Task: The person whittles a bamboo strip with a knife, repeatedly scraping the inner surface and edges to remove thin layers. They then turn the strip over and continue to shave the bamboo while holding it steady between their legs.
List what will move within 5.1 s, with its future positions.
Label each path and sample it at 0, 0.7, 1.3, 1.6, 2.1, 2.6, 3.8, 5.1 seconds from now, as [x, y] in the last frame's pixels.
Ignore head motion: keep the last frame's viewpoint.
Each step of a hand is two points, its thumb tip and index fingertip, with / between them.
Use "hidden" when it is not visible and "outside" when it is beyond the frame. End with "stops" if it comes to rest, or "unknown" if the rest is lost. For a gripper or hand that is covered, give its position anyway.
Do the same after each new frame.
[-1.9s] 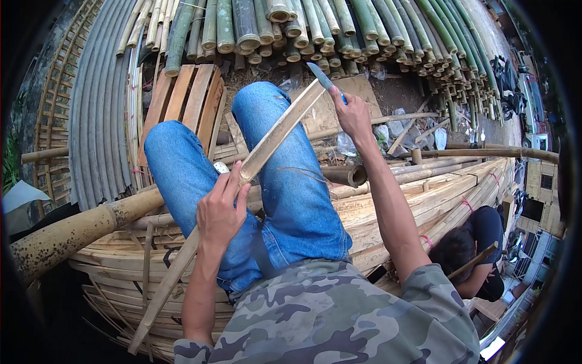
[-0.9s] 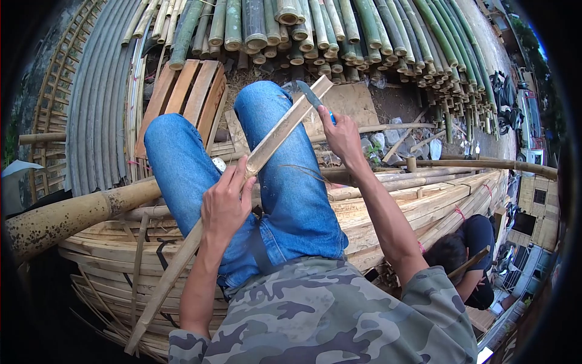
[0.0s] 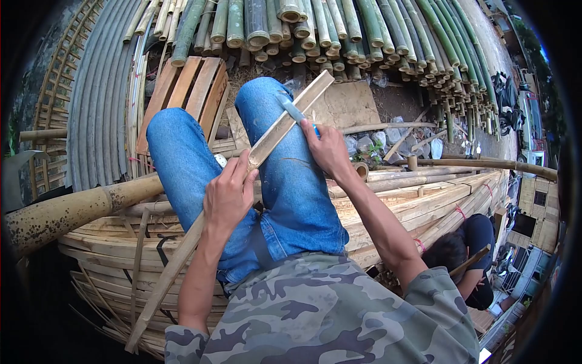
split bamboo strip: [252, 161] [249, 168] [251, 163] [253, 164] [256, 167] [257, 168] [252, 178] [249, 173]
knife with blue handle: [302, 120] [302, 119] [300, 108] [310, 101] [324, 96] [321, 107] [301, 135] [298, 121]
left hand: [254, 170]/[247, 149] [256, 175]/[240, 163] [260, 170]/[243, 160] [261, 171]/[244, 161] [265, 173]/[249, 163] [266, 174]/[250, 164] [260, 187]/[242, 171] [253, 181]/[239, 170]
right hand: [305, 119]/[312, 138] [306, 117]/[313, 135] [306, 106]/[313, 126] [309, 108]/[314, 126] [317, 106]/[321, 128] [322, 109]/[327, 134] [306, 138]/[313, 157] [300, 122]/[309, 144]

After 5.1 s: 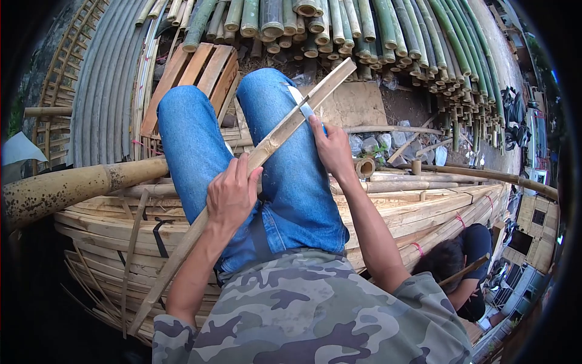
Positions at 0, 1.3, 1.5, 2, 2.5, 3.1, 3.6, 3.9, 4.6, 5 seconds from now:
split bamboo strip: [255, 159] [256, 164] [260, 166] [263, 169] [264, 168] stops
knife with blue handle: [308, 112] [303, 134] [307, 139] [307, 139] [304, 141] [296, 134] [295, 136] [304, 158] [292, 136] [293, 140]
left hand: [259, 168]/[245, 156] [261, 171]/[248, 160] [265, 174]/[253, 162] [268, 175]/[255, 162] stops
right hand: [311, 112]/[317, 136] [306, 138]/[309, 151] [310, 141]/[315, 156] [310, 143]/[311, 159] [308, 143]/[312, 161] [302, 138]/[307, 159] [300, 139]/[307, 159] [307, 160]/[313, 179] [298, 142]/[306, 163] [297, 143]/[306, 165]

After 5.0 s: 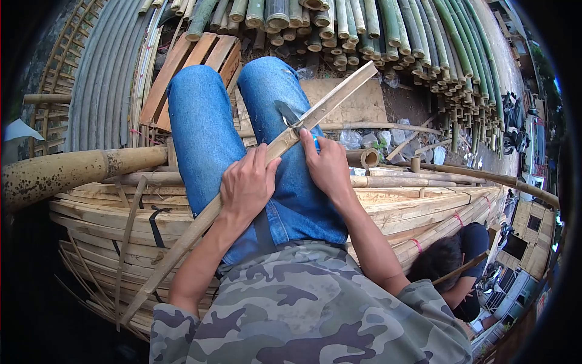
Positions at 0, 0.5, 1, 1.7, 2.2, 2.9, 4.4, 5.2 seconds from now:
split bamboo strip: [271, 150] [272, 150] [273, 150] [264, 151] [257, 153] [270, 142] stops
knife with blue handle: [300, 126] [301, 126] [298, 126] [301, 163] [345, 94] [351, 73] [343, 72] [296, 153]
right hand: [304, 129]/[312, 154] [306, 131]/[312, 154] [305, 133]/[312, 157] [303, 164]/[313, 185] [348, 98]/[350, 126] [353, 73]/[354, 95] [346, 71]/[350, 92] [306, 165]/[303, 143]

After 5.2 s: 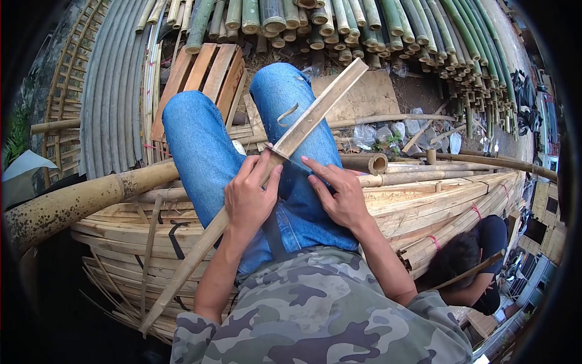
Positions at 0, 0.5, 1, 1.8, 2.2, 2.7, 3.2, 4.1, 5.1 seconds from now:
split bamboo strip: [275, 158] [267, 162] [266, 162] [270, 161] [270, 165] [267, 168] [260, 176] [259, 176] [238, 233]
knife with blue handle: [300, 167] [287, 162] [290, 159] [285, 164] [288, 164] [283, 165] [278, 172] [282, 168] [283, 165]
left hand: [279, 167]/[269, 150] [279, 162]/[270, 157] [279, 158]/[272, 155] [279, 164]/[273, 158] [281, 166]/[272, 160] [273, 169]/[266, 161] [267, 178]/[260, 171] [270, 170]/[265, 172] [242, 236]/[233, 230]
right hand: [311, 178]/[306, 157] [304, 182]/[290, 166] [306, 178]/[289, 163] [300, 182]/[286, 167] [302, 182]/[289, 167] [298, 183]/[284, 168] [295, 188]/[278, 176] [296, 185]/[282, 173] [299, 179]/[286, 165]

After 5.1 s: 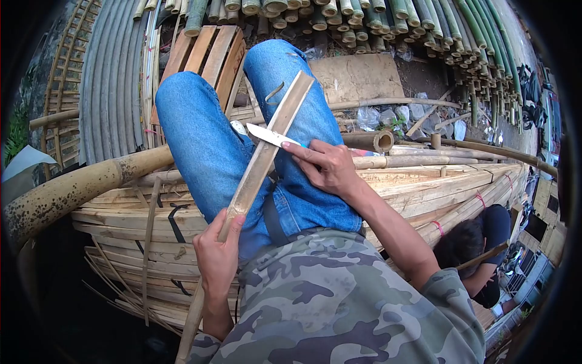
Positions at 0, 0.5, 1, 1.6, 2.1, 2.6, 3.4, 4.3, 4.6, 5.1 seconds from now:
split bamboo strip: [236, 213] [224, 223] [277, 153] [266, 174] [238, 224] [249, 182] [253, 167] [225, 198] [269, 147] [258, 171]
knife with blue handle: [283, 141] [290, 130] [282, 142] [272, 158] [287, 134] [285, 137] [277, 147] [285, 137] [284, 134] [276, 149]
left hand: [240, 216]/[230, 209] [227, 226]/[216, 217] [286, 152]/[278, 155] [275, 174]/[263, 161] [240, 231]/[229, 221] [252, 185]/[241, 173] [256, 170]/[244, 162] [228, 204]/[216, 194] [273, 154]/[261, 148] [261, 177]/[253, 168]
right hand: [300, 156]/[286, 141] [304, 149]/[292, 129] [296, 160]/[284, 142] [290, 174]/[273, 159] [299, 155]/[287, 137] [298, 155]/[287, 137] [293, 164]/[279, 148] [299, 153]/[289, 134] [296, 153]/[285, 134] [292, 165]/[277, 150]

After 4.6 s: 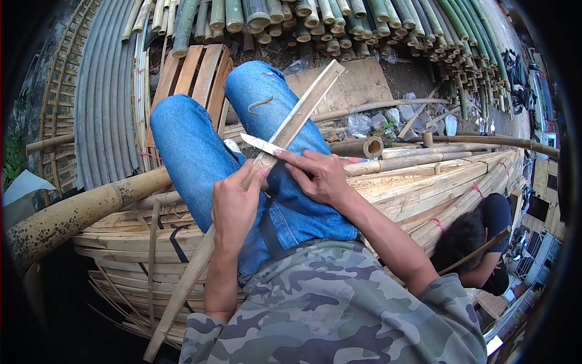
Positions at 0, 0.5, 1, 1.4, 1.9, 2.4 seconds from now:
split bamboo strip: [262, 164] [253, 188] [233, 236] [217, 267] [206, 282] [210, 243]
knife with blue handle: [276, 150] [269, 164] [272, 157] [274, 153] [272, 160] [284, 143]
left hand: [266, 170]/[254, 165] [257, 193]/[248, 185] [237, 241]/[226, 231] [222, 273]/[211, 261] [211, 288]/[203, 278] [212, 247]/[201, 236]
right hand: [288, 167]/[276, 150] [286, 179]/[270, 166] [290, 174]/[275, 159] [290, 170]/[278, 153] [287, 177]/[272, 163] [299, 167]/[291, 148]

